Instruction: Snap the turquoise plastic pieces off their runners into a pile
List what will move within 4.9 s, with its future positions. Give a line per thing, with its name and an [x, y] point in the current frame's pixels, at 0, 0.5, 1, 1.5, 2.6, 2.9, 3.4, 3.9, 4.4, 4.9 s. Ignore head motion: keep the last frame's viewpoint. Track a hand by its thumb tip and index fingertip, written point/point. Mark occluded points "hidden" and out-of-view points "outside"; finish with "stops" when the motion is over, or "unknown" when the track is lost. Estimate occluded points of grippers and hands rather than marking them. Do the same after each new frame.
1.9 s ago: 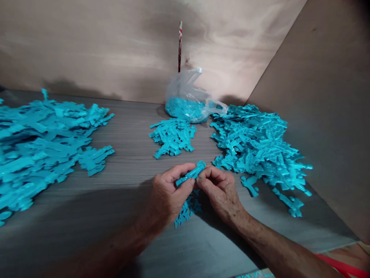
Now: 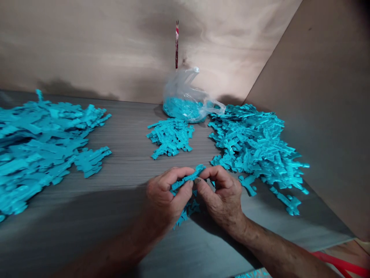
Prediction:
left hand: [189, 181]/[195, 174] [188, 181]/[194, 177] [187, 176]/[187, 167] [189, 178]/[188, 167] [186, 179]/[184, 169] [185, 178]/[184, 169] [187, 177]/[188, 166] [185, 177]/[188, 167] [185, 178]/[188, 167] [183, 178]/[184, 173]
right hand: [200, 180]/[202, 182] [198, 181]/[209, 181] [201, 175]/[207, 168] [197, 179]/[200, 168] [194, 181]/[199, 169] [194, 182]/[198, 171] [197, 175]/[202, 167] [194, 176]/[198, 169] [197, 174]/[200, 167] [194, 178]/[198, 170]

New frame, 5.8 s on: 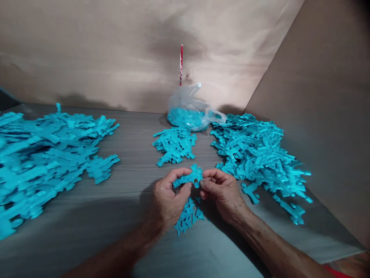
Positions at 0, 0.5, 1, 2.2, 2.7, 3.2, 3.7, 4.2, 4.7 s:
turquoise plastic cross-shaped piece: [190, 178] [181, 149] hidden hidden hidden hidden hidden hidden hidden
turquoise plastic cross-shaped piece: hidden hidden [228, 179] [199, 177] [199, 182] [197, 183] [195, 177] [194, 180] [192, 180]
left hand: [188, 184]/[190, 174] [176, 171]/[173, 161] [194, 195]/[197, 196] [195, 202]/[199, 204] [193, 188]/[196, 187] [194, 186]/[191, 179] [195, 187]/[191, 180] [191, 176]/[183, 172] [191, 180]/[186, 173]
right hand: [199, 181]/[203, 178] [188, 149]/[193, 147] [231, 185]/[227, 179] [204, 177]/[200, 169] [204, 177]/[201, 175] [201, 187]/[199, 186] [200, 189]/[196, 182] [202, 186]/[202, 189] [206, 180]/[208, 183]

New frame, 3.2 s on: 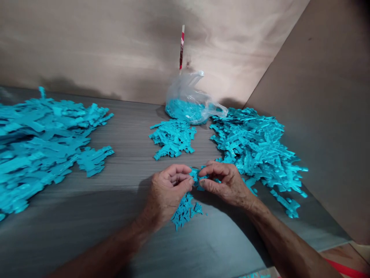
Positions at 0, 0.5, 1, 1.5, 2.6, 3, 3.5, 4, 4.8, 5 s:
left hand: [193, 181]/[190, 173] [194, 182]/[190, 175] [190, 170]/[181, 166] [190, 174]/[185, 168] [195, 178]/[188, 167] [194, 181]/[193, 167] [194, 183]/[194, 172] [193, 182]/[194, 171] stops
right hand: [201, 182]/[198, 181] [199, 183]/[196, 177] [202, 181]/[201, 183] [206, 175]/[208, 178] [201, 182]/[202, 181] [202, 181]/[199, 184] [200, 181]/[199, 186] [202, 182]/[199, 189] [200, 182]/[196, 185] [202, 180]/[200, 182]

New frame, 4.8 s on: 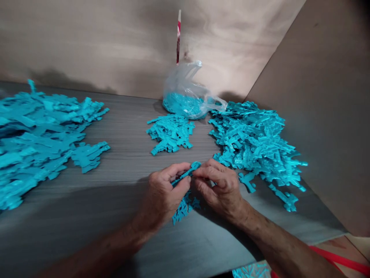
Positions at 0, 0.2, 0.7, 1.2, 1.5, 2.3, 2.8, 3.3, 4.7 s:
left hand: [187, 178]/[190, 166] [188, 177]/[190, 166] [187, 179]/[194, 169] [188, 180]/[196, 169] [192, 179]/[196, 165] [187, 176]/[190, 167] [186, 179]/[189, 170] [192, 176]/[188, 167] [182, 186]/[184, 184]
right hand: [197, 177]/[192, 181] [199, 175]/[197, 177] [198, 178]/[200, 179] [199, 179]/[201, 179] [199, 174]/[205, 174] [197, 179]/[194, 176] [199, 177]/[200, 178] [199, 174]/[205, 163] [217, 156]/[214, 154]

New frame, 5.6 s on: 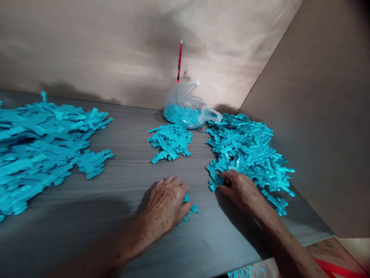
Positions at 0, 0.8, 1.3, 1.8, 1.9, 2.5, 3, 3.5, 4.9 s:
turquoise plastic cross-shaped piece: [216, 178] [207, 182] [194, 190] [191, 191] [192, 191] [196, 187] [196, 190] [194, 186] [193, 175]
left hand: [188, 203]/[186, 198] [186, 199]/[190, 200] [191, 186]/[189, 185] [192, 183]/[188, 180] [192, 182]/[188, 180] [193, 186]/[192, 188] [189, 188]/[190, 194] [185, 192]/[185, 188] [194, 185]/[194, 183]
right hand: [222, 187]/[222, 185] [215, 179]/[213, 179] [199, 179]/[195, 182] [193, 190]/[193, 195] [194, 190]/[194, 194] [198, 181]/[198, 184] [199, 187]/[200, 190] [203, 180]/[207, 185] [199, 183]/[200, 190]

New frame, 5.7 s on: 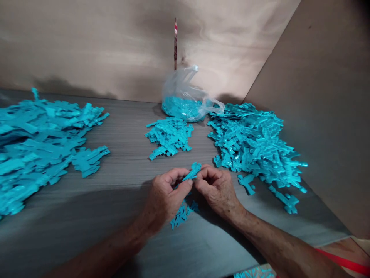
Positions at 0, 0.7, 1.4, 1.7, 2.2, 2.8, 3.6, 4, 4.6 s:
right hand: [196, 181]/[200, 189] [195, 181]/[197, 185] [197, 180]/[198, 186] [197, 181]/[198, 185] [200, 180]/[202, 186] [204, 182]/[201, 188] [203, 182]/[203, 187] [203, 182]/[202, 188] [201, 187]/[197, 185]

